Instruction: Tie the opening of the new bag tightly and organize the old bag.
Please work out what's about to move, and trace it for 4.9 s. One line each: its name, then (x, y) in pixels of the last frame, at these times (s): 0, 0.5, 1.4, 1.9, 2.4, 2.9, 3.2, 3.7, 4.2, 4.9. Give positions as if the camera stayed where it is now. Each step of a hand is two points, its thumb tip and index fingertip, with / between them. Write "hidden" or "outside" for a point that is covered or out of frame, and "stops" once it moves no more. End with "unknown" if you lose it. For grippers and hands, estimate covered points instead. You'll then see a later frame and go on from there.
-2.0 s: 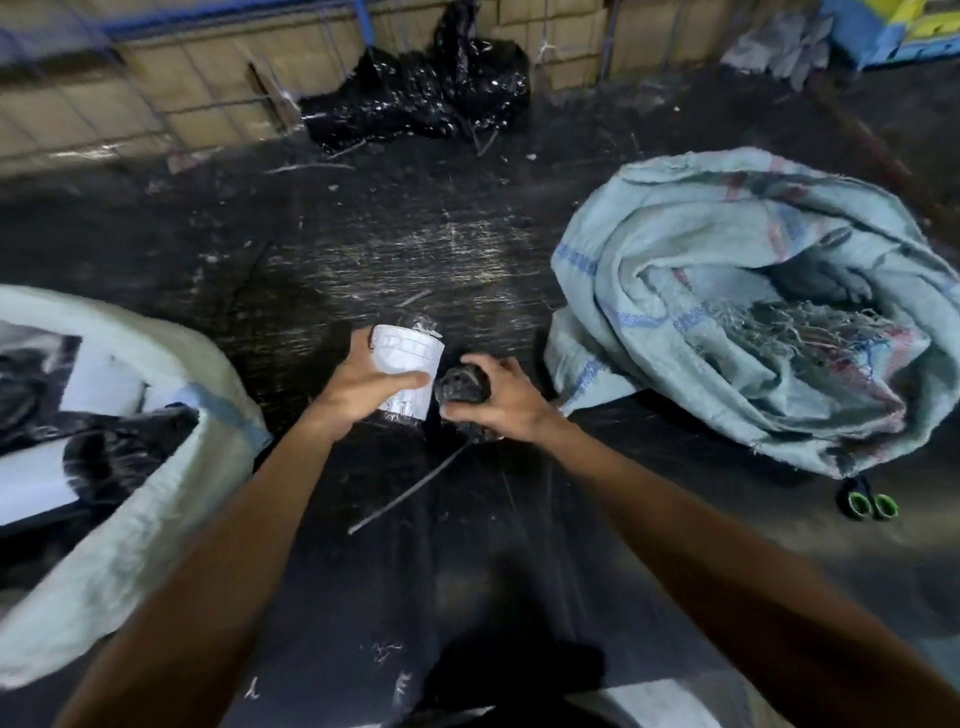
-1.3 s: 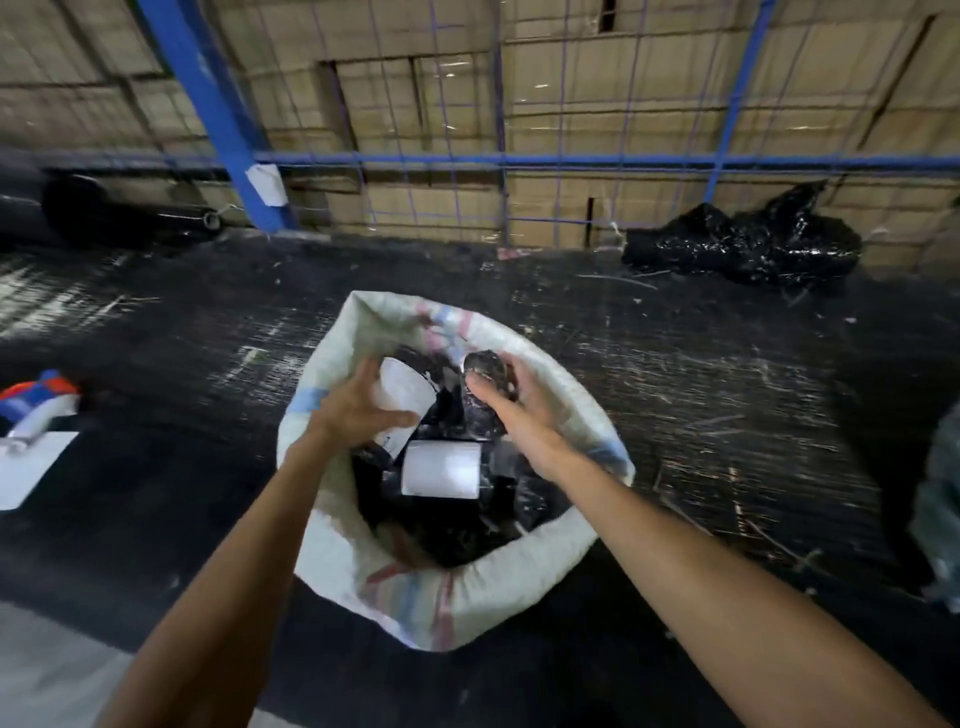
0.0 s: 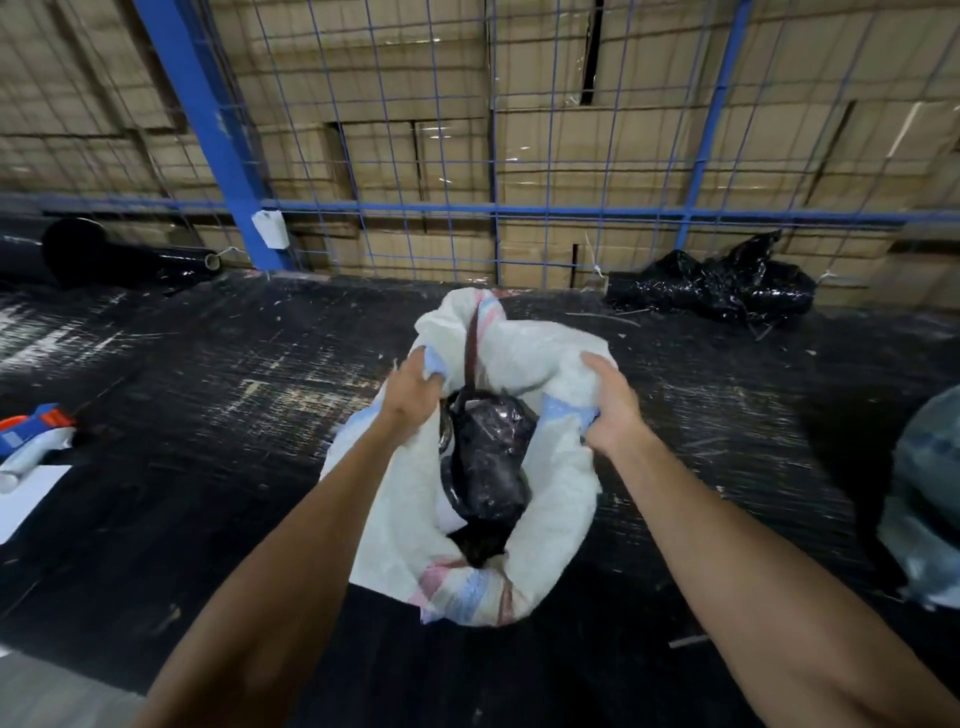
white woven sack with pink and blue stripes: (473, 465) (633, 403) (634, 461) (640, 444) (643, 449) (607, 422) (618, 437) (593, 440) (603, 445) (612, 434)
left hand: (439, 376)/(436, 371) (619, 248)/(613, 224) (479, 342)/(476, 337) (663, 278)/(634, 228) (699, 274)/(669, 254) (600, 325)/(578, 327) (631, 333)/(642, 334) (548, 338)/(507, 322) (546, 286)/(537, 285) (646, 260)/(667, 216)
right hand: (566, 357)/(564, 368) (834, 214)/(729, 232) (851, 383)/(841, 371) (697, 281)/(697, 247) (681, 325)/(698, 285) (677, 433)/(661, 435) (689, 393)/(684, 390) (659, 399)/(661, 392) (730, 269)/(722, 270) (661, 268)/(633, 272)

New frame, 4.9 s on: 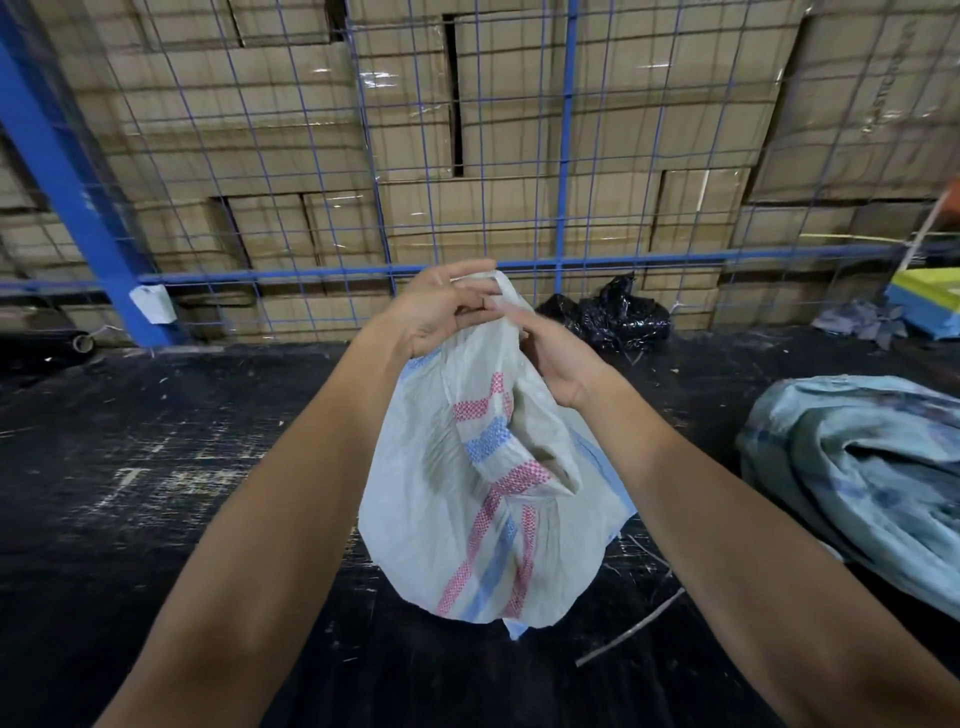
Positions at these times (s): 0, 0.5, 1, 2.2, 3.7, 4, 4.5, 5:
white woven sack with pink and blue stripes: (487, 465) (493, 462) (488, 464) (485, 416) (506, 383) (521, 398) (532, 422) (510, 393)
left hand: (484, 309)/(498, 271) (484, 350)/(476, 339) (306, 297)/(299, 296) (447, 183)/(440, 153) (516, 175)/(525, 181) (623, 150)/(643, 152) (503, 274)/(509, 294) (483, 144)/(520, 123)
right hand: (493, 315)/(477, 319) (493, 321)/(506, 308) (589, 259)/(600, 269) (533, 150)/(541, 153) (655, 162)/(622, 159) unknown

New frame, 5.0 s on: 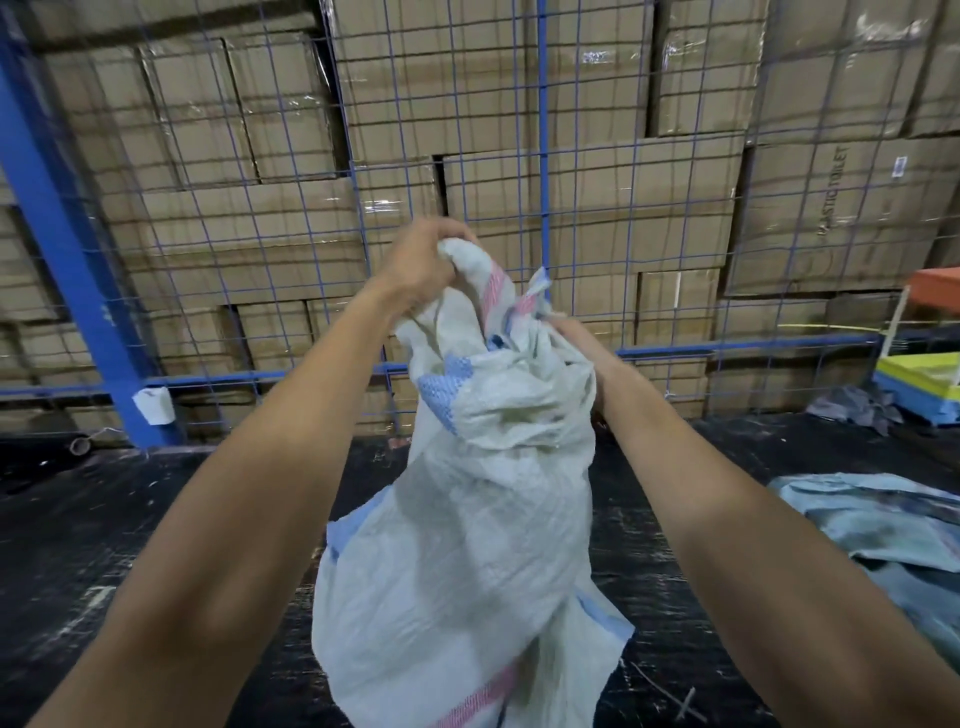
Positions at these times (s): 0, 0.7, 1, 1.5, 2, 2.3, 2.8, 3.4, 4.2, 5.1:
white woven sack with pink and blue stripes: (480, 518) (465, 446) (465, 443) (485, 427) (488, 446) (489, 420) (522, 461) (556, 468) (699, 506) (831, 625)
left hand: (448, 284)/(479, 268) (371, 158)/(374, 133) (441, 226)/(434, 160) (504, 73)/(449, 78) (448, 197)/(441, 192) (502, 85)/(497, 85) (573, 296)/(553, 275) (620, 176)/(573, 171) (707, 364)/(714, 386) (952, 577)/outside
right hand: (528, 328)/(521, 335) (517, 229)/(541, 232) (490, 192)/(503, 198) (512, 171)/(527, 166) (587, 167)/(570, 181) (525, 188)/(511, 198) (578, 141)/(552, 160) (538, 274)/(543, 276) (696, 260)/(686, 262) outside

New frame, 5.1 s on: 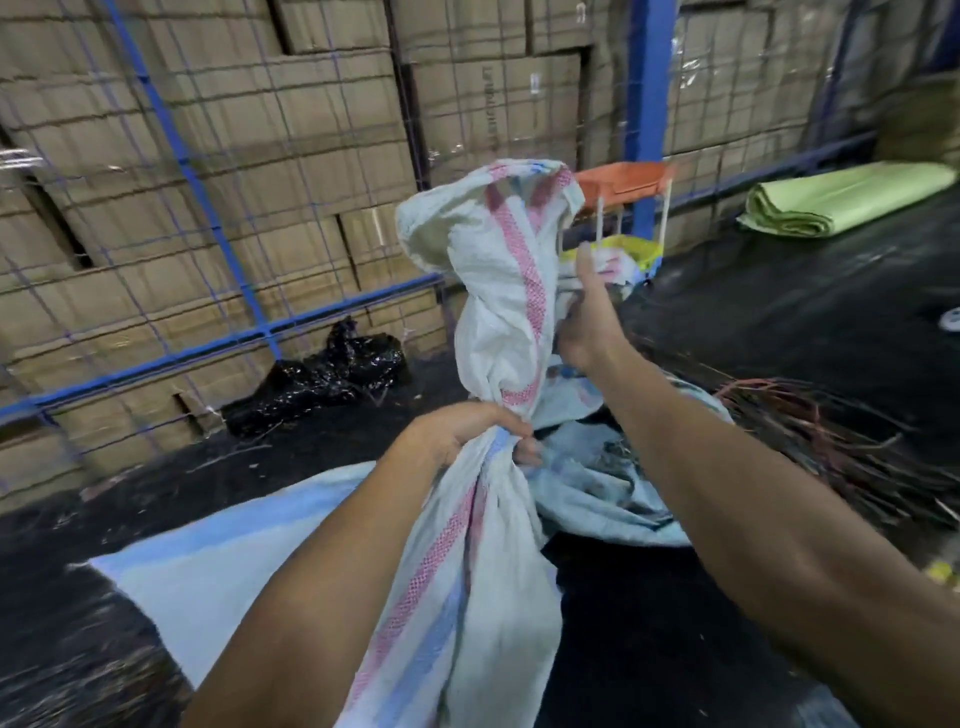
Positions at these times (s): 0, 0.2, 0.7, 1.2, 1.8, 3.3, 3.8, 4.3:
white woven sack with pink and blue stripes: (450, 525) (525, 510) (608, 476) (608, 492) (600, 511) (532, 476) stops
left hand: (528, 443)/(529, 453) (609, 451)/(604, 447) (643, 428)/(629, 424) (642, 445)/(641, 439) (622, 463)/(617, 462) (574, 384)/(568, 400) unknown
right hand: (568, 247)/(536, 277) (556, 339)/(572, 339) (650, 327)/(657, 332) (698, 369)/(689, 382) (787, 420)/(781, 421) unknown

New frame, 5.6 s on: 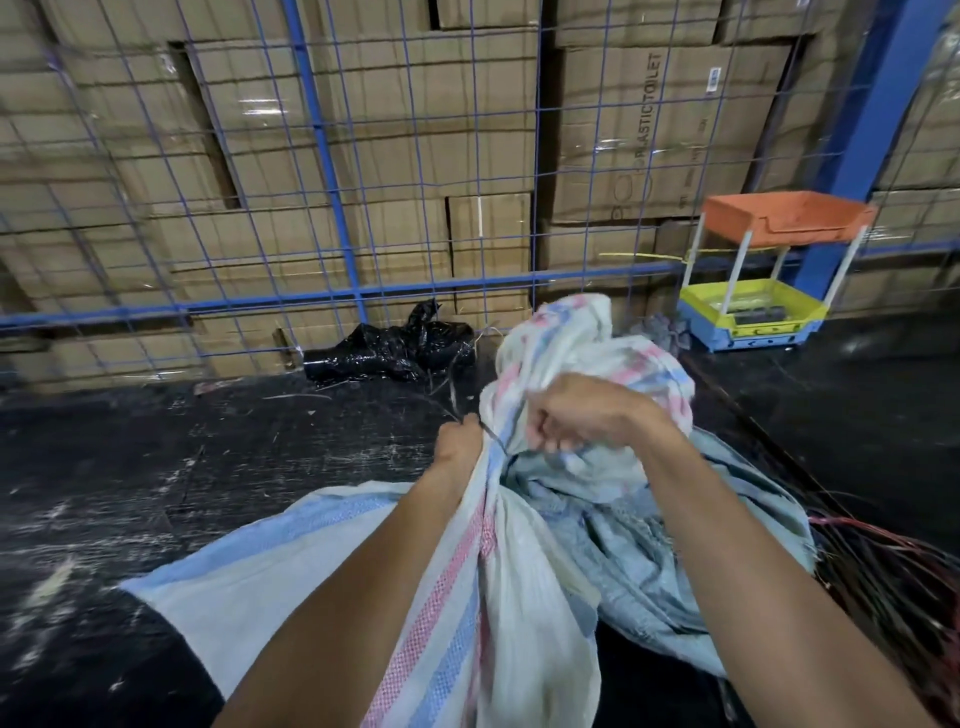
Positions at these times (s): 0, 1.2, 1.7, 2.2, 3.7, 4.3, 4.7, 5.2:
white woven sack with pink and blue stripes: (477, 548) (464, 576) (449, 557) (462, 560) (460, 572) (460, 582) stops
thin dark tying strip: (489, 431) (498, 449) (484, 443) (498, 401) (501, 403) (509, 428) stops
left hand: (469, 424)/(475, 436) (480, 414)/(475, 439) (457, 403)/(453, 424) (488, 361)/(494, 393) (506, 427)/(507, 420) (505, 428)/(505, 423) (497, 418)/(504, 418) (482, 424)/(491, 423)
right hand: (531, 408)/(527, 435) (534, 476)/(521, 473) (517, 443)/(520, 468) (500, 391)/(499, 383) (506, 406)/(516, 410) (512, 417)/(506, 422) (515, 418)/(511, 425) (513, 424)/(514, 425)

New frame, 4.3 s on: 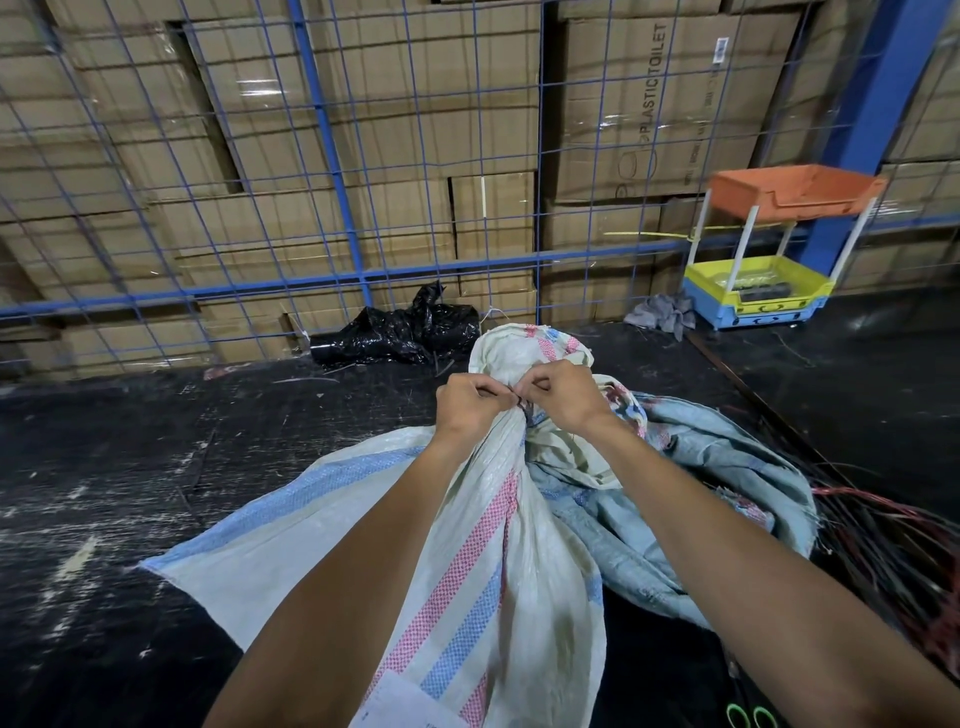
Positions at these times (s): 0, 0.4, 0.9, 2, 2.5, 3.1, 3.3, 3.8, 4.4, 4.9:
white woven sack with pink and blue stripes: (473, 548) (474, 545) (475, 548) (446, 508) (304, 501) (193, 634) (207, 607) stops
frayed blue-gray woven sack: (690, 503) (690, 503) (690, 503) (690, 503) (690, 503) (690, 503) (690, 503) (636, 491) (637, 483) (621, 465)
thin dark tying strip: (519, 399) (521, 397) (517, 395) (376, 335) (4, 264) (217, 492) (208, 482) hidden hidden hidden
left hand: (514, 401)/(514, 396) (506, 391)/(513, 391) (491, 398)/(501, 397) (399, 374)/(377, 349) (102, 292)/(102, 307) (235, 522)/(212, 480) (376, 514)/(382, 494) (671, 585)/(674, 560) (635, 466)/(639, 447) (615, 402)/(621, 385)
right hand: (521, 390)/(515, 395) (524, 391)/(520, 398) (521, 397)/(522, 397) (402, 346)/(404, 358) (269, 432)/(290, 452) (316, 579)/(309, 574) (461, 529)/(451, 525) (758, 535)/(784, 547) (747, 465)/(795, 464) (676, 378)/(660, 355)

